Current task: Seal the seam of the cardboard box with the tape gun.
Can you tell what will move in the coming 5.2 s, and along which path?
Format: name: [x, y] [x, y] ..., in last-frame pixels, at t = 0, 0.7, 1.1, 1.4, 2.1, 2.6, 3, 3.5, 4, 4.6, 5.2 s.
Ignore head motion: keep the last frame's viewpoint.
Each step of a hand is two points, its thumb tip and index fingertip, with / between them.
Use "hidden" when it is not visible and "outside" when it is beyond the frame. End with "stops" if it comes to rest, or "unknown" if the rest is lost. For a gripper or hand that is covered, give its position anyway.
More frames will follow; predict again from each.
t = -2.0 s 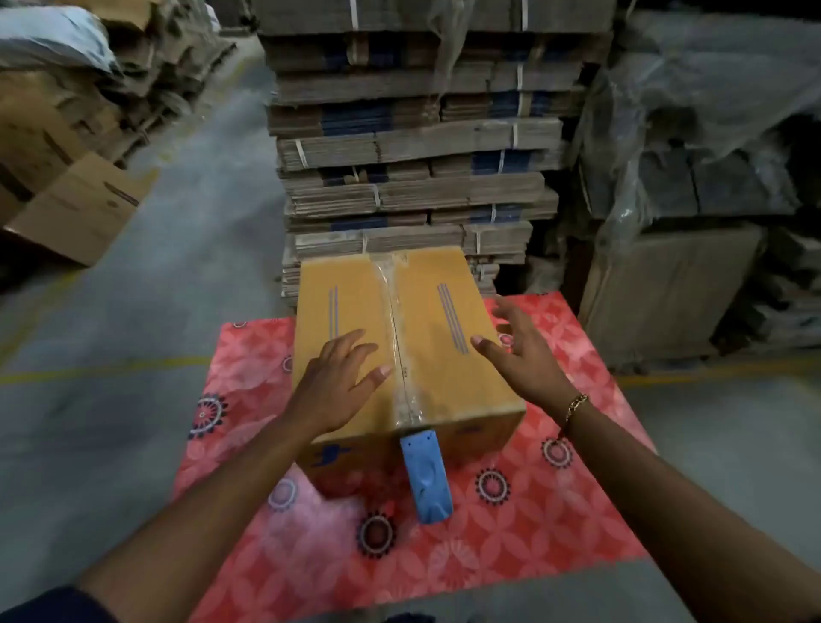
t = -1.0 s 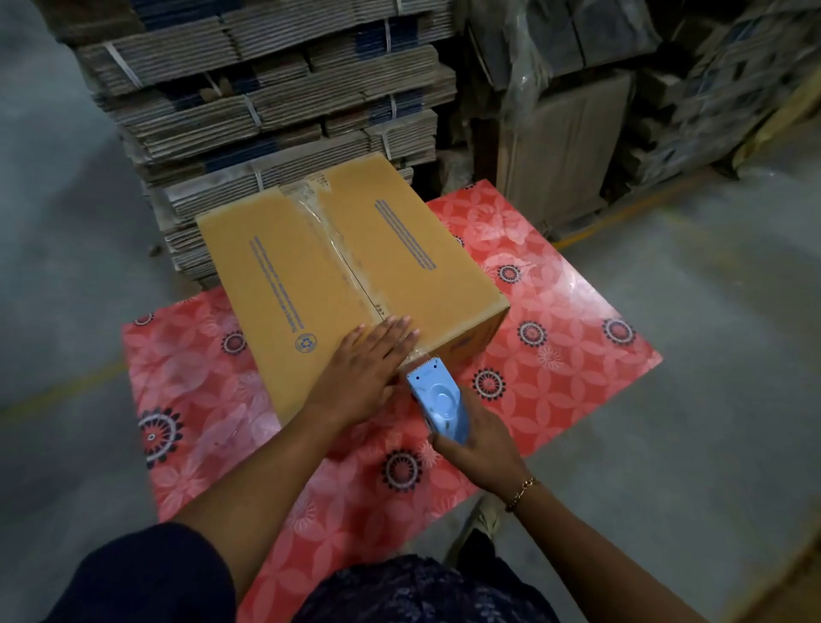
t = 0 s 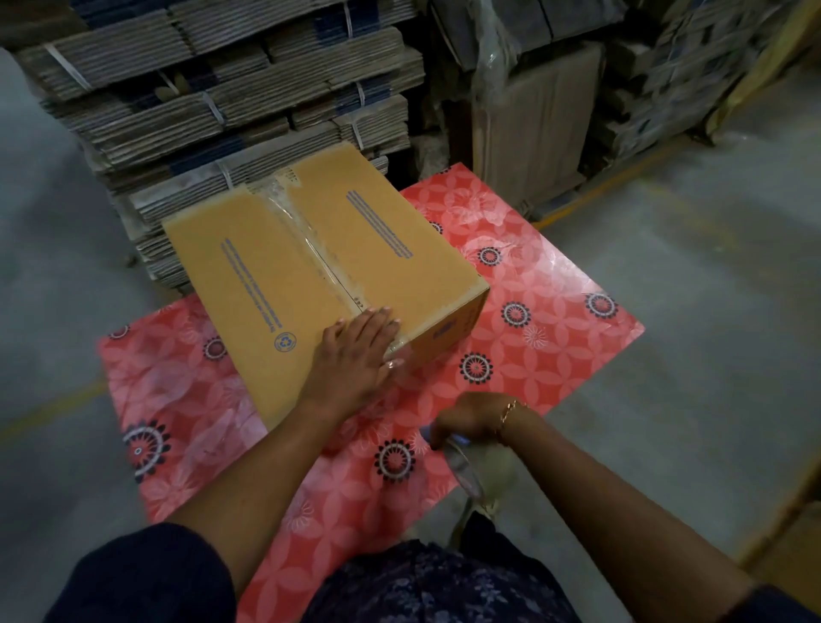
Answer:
blue tape gun with clear tape roll: [453, 456] [426, 424] [434, 429] stops
left hand: [395, 359]/[390, 320] [398, 364]/[390, 322] [397, 362]/[389, 321] [394, 365]/[391, 322] [402, 359]/[391, 322] [392, 359]/[391, 321] [393, 361]/[389, 325] [398, 352]/[395, 317] [399, 327]/[411, 300] stops
right hand: [430, 437]/[456, 447] [444, 458]/[420, 420] [425, 356]/[420, 362] [409, 366]/[409, 365] [411, 367]/[408, 365] [402, 362]/[404, 363] [439, 382]/[441, 390] [431, 300]/[432, 335] [438, 321]/[434, 327] [402, 324]/[421, 326] [403, 323]/[418, 322]

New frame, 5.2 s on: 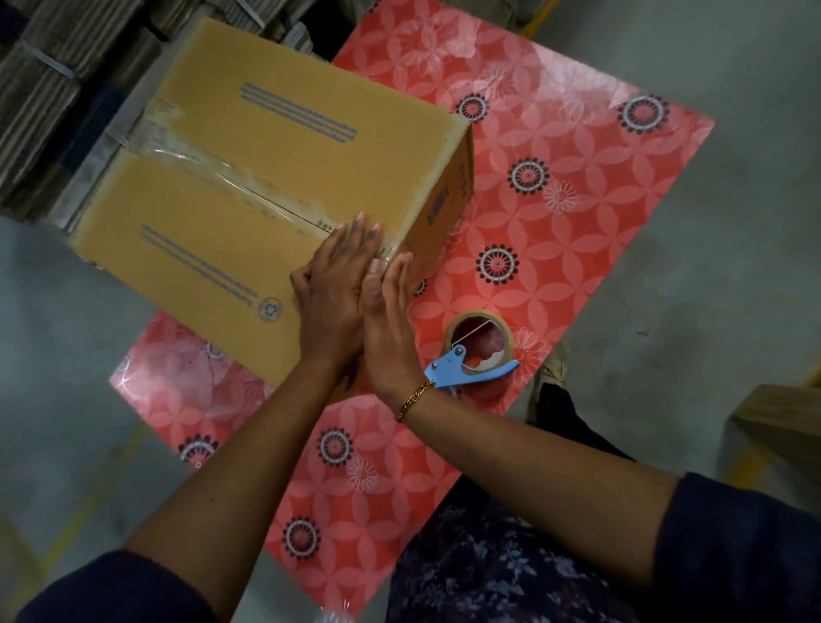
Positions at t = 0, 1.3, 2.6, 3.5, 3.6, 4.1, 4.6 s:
brown cardboard box: [280, 206] [280, 206] [280, 206] [280, 206] [280, 206] [279, 215] [297, 226]
left hand: [378, 265]/[375, 224] [377, 266]/[376, 227] [381, 270]/[375, 224] [383, 260]/[381, 227] [377, 264]/[378, 226] [315, 332]/[283, 315] [307, 367]/[256, 379]
right hand: [365, 278]/[399, 250] [373, 273]/[410, 250] [360, 291]/[394, 251] [383, 253]/[412, 251] [378, 243]/[397, 251] [420, 121]/[436, 89] [428, 170]/[433, 140]

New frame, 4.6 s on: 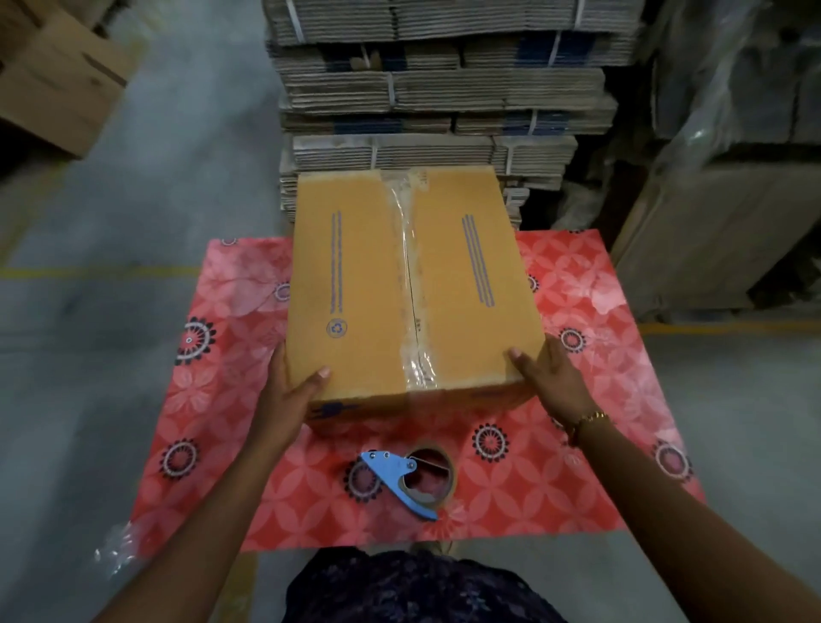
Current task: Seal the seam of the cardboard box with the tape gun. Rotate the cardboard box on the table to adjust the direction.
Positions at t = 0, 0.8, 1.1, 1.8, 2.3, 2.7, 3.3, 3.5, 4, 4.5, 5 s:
brown cardboard box: [410, 290] [321, 293] [324, 294] [314, 296] stops
blue tape gun with clear tape roll: [414, 478] [414, 478] [414, 478] [414, 471] [358, 297] [261, 173] [270, 176] [272, 181] [172, 118] [262, 167] [287, 175]
left hand: [327, 368]/[293, 340] [213, 362]/[210, 354] [213, 365]/[194, 357] [346, 418]/[347, 432] [340, 296]/[388, 319] [242, 176]/[304, 184] [243, 184]/[310, 193] [248, 188]/[312, 201] [176, 132]/[220, 141] [246, 182]/[315, 197] [279, 183]/[333, 204]
right hand: [511, 349]/[531, 335] [401, 343]/[425, 319] [453, 351]/[453, 358] [439, 458]/[457, 473] [387, 259]/[383, 234] [337, 264]/[338, 275] [280, 268]/[281, 296] [279, 273]/[272, 295] [268, 388]/[258, 404] [277, 274]/[277, 307] [299, 326]/[290, 352]

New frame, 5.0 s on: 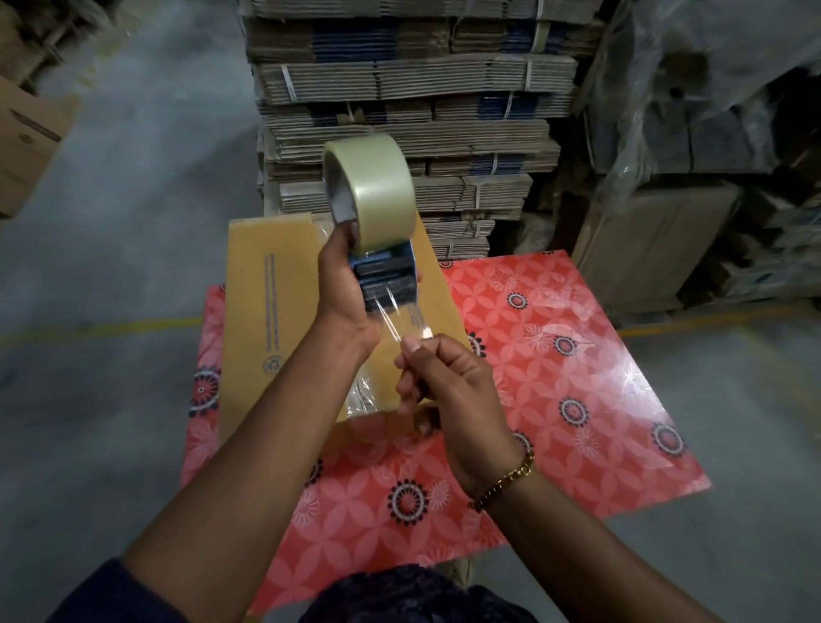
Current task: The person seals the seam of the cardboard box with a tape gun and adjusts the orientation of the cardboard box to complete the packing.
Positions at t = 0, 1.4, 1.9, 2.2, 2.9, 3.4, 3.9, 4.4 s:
blue tape gun with clear tape roll: [373, 216] [436, 347] stops
left hand: [363, 223]/[406, 238] [418, 425]/[422, 405] [435, 424]/[436, 423] [439, 424]/[440, 422] [441, 427]/[440, 425] [441, 414]/[438, 420] [443, 408]/[424, 413] [443, 410]/[426, 405]
right hand: [406, 341]/[399, 366] [451, 424]/[448, 440] [480, 402]/[441, 437] [474, 433]/[479, 414] [464, 419]/[464, 414] [467, 414]/[464, 417] [466, 405]/[469, 405] [454, 407]/[457, 421]

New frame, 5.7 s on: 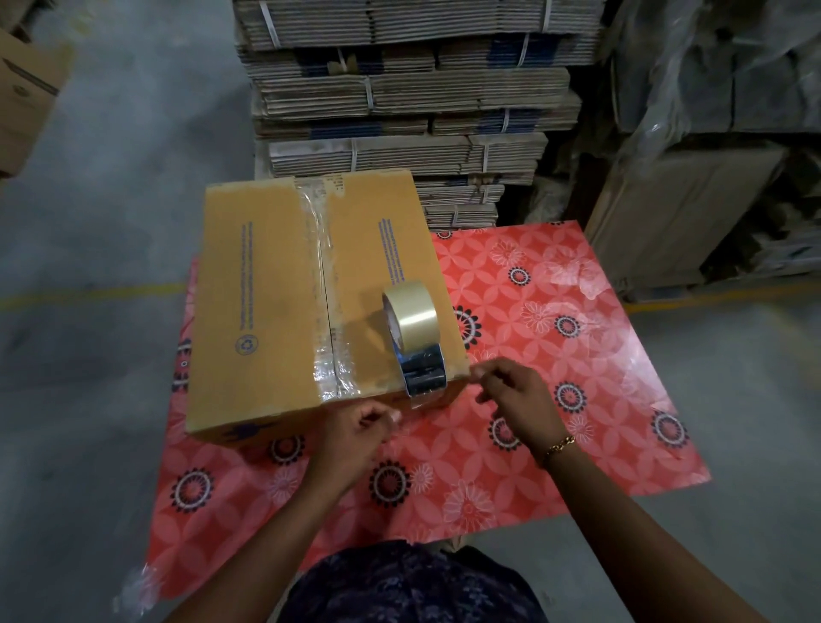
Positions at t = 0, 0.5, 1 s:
blue tape gun with clear tape roll: [414, 335] [425, 332] [581, 305]
left hand: [397, 410]/[401, 416] [409, 333]/[441, 330] [584, 281]/[581, 294]
right hand: [481, 371]/[471, 375] [447, 320]/[424, 314] [594, 299]/[575, 298]

